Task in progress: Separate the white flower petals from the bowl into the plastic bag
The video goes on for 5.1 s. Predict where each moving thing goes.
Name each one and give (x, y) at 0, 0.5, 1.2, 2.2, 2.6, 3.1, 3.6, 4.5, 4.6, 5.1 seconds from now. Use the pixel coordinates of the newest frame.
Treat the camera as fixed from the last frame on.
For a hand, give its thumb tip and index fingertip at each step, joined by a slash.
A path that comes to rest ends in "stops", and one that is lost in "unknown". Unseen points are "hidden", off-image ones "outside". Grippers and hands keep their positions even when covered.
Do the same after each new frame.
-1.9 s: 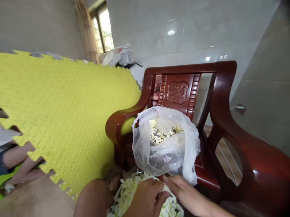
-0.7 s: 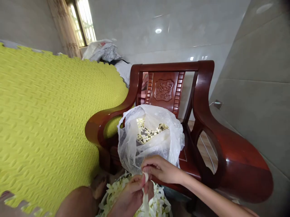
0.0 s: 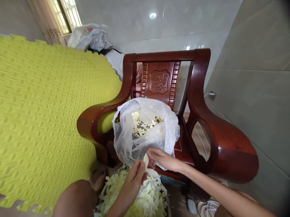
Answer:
white flower petal cluster: (145, 162) (141, 159) (138, 157) (139, 159) (136, 156) (140, 157) (139, 159) (142, 160) (142, 161) (147, 161)
left hand: (148, 162)/(148, 171) (144, 161)/(146, 163) (140, 161)/(139, 162) (135, 155)/(134, 157) (139, 160)/(136, 162) (138, 162)/(137, 166) (136, 157)/(136, 156) (139, 157)/(130, 146) (140, 158)/(134, 149) (147, 166)/(148, 163)
right hand: (144, 155)/(149, 163) (141, 158)/(143, 161) (141, 157)/(142, 160) (148, 151)/(144, 150) (135, 161)/(134, 163) (135, 165)/(138, 162) (138, 152)/(141, 159) (137, 166)/(149, 160) (137, 164)/(150, 160) (139, 161)/(150, 161)

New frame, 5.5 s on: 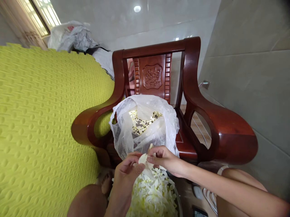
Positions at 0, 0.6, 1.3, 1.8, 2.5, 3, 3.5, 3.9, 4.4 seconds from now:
white flower petal cluster: (146, 159) (146, 153) (132, 166) (138, 158) (147, 161) (155, 151) (150, 158) stops
left hand: (144, 161)/(141, 164) (139, 163)/(139, 164) (127, 157)/(128, 158) (137, 161)/(137, 162) (148, 164)/(147, 168) (121, 150)/(121, 155) unknown
right hand: (145, 161)/(147, 162) (150, 138)/(155, 144) (139, 168)/(142, 173) (140, 157)/(136, 159) (145, 166)/(149, 166) (153, 146)/(155, 148) (148, 165)/(147, 157) (144, 161)/(150, 152) (144, 155)/(151, 151)

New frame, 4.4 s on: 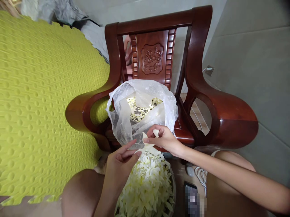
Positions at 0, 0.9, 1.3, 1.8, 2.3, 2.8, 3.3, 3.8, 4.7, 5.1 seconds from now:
white flower petal cluster: (148, 142) (145, 148) (144, 153) (150, 148) (150, 149) (141, 149) (145, 155) (151, 157) (150, 185) (148, 163)
white flower petal piece: hidden hidden hidden hidden hidden hidden hidden hidden (103, 144) (120, 148)
left hand: (142, 150)/(136, 141) (144, 151)/(128, 146) (146, 154)/(140, 145) (148, 155)/(149, 148) (144, 154)/(149, 152) (124, 142)/(125, 141) (123, 140)/(125, 140) (135, 156)/(139, 152) (110, 137)/(111, 143) (118, 141)/(125, 139)
right hand: (143, 141)/(150, 137) (146, 157)/(140, 149) (142, 165)/(144, 156) (144, 160)/(146, 155) (142, 157)/(150, 154) (141, 158)/(157, 157) (153, 160)/(154, 172) (142, 157)/(151, 163) (143, 177)/(150, 181) (140, 161)/(142, 169)

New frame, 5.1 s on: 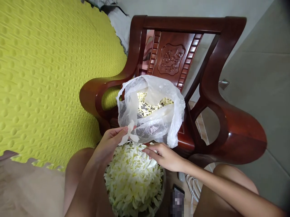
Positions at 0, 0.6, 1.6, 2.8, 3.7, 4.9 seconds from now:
white flower petal cluster: (152, 154) (155, 138) (148, 138) (160, 151) (157, 148) (157, 137)
left hand: (130, 127)/(135, 127) (152, 144)/(152, 138) (151, 144)/(136, 141) (160, 158)/(150, 168) (158, 144)/(146, 156) (159, 146)/(156, 154)
right hand: (145, 150)/(144, 158) (151, 143)/(153, 121) (154, 145)/(148, 142) (157, 144)/(170, 147) (153, 142)/(160, 151) (165, 138)/(167, 144)

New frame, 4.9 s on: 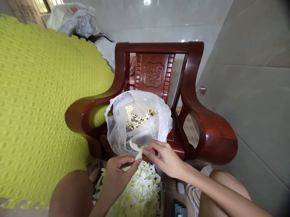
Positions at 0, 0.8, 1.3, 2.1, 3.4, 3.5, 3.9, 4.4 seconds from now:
white flower petal cluster: (139, 151) (140, 153) (139, 153) (139, 153) (137, 154) (134, 157) (117, 167) (122, 151)
left hand: (141, 159)/(139, 168) (140, 163)/(141, 164) (136, 163)/(141, 163) (136, 163)/(142, 162) (136, 169)/(137, 164) (133, 174)/(134, 164) (125, 174)/(127, 169) (127, 161)/(127, 159)
right hand: (145, 151)/(149, 156) (136, 161)/(138, 161) (135, 166)/(133, 158) (135, 162)/(135, 157) (132, 166)/(137, 147) (128, 167)/(133, 147) (128, 177)/(119, 159) (129, 160)/(120, 151)

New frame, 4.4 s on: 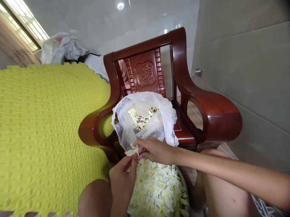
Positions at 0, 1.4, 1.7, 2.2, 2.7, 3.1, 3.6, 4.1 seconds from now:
white flower petal cluster: (133, 151) (130, 150) (128, 149) (128, 154) (130, 154) (128, 164) (162, 160) (153, 140)
white flower petal piece: hidden hidden hidden hidden hidden hidden (105, 157) (137, 162)
left hand: (140, 158)/(139, 156) (131, 160)/(134, 154) (131, 160)/(132, 154) (126, 161)/(130, 160) (118, 161)/(121, 159) (110, 163)/(117, 160) (106, 160)/(110, 161) (133, 164)/(130, 159)
right hand: (141, 156)/(131, 151) (133, 160)/(128, 150) (129, 156)/(127, 148) (131, 160)/(128, 151) (139, 153)/(138, 151) (149, 165)/(147, 169) (162, 154)/(173, 154) (157, 146)/(149, 148)

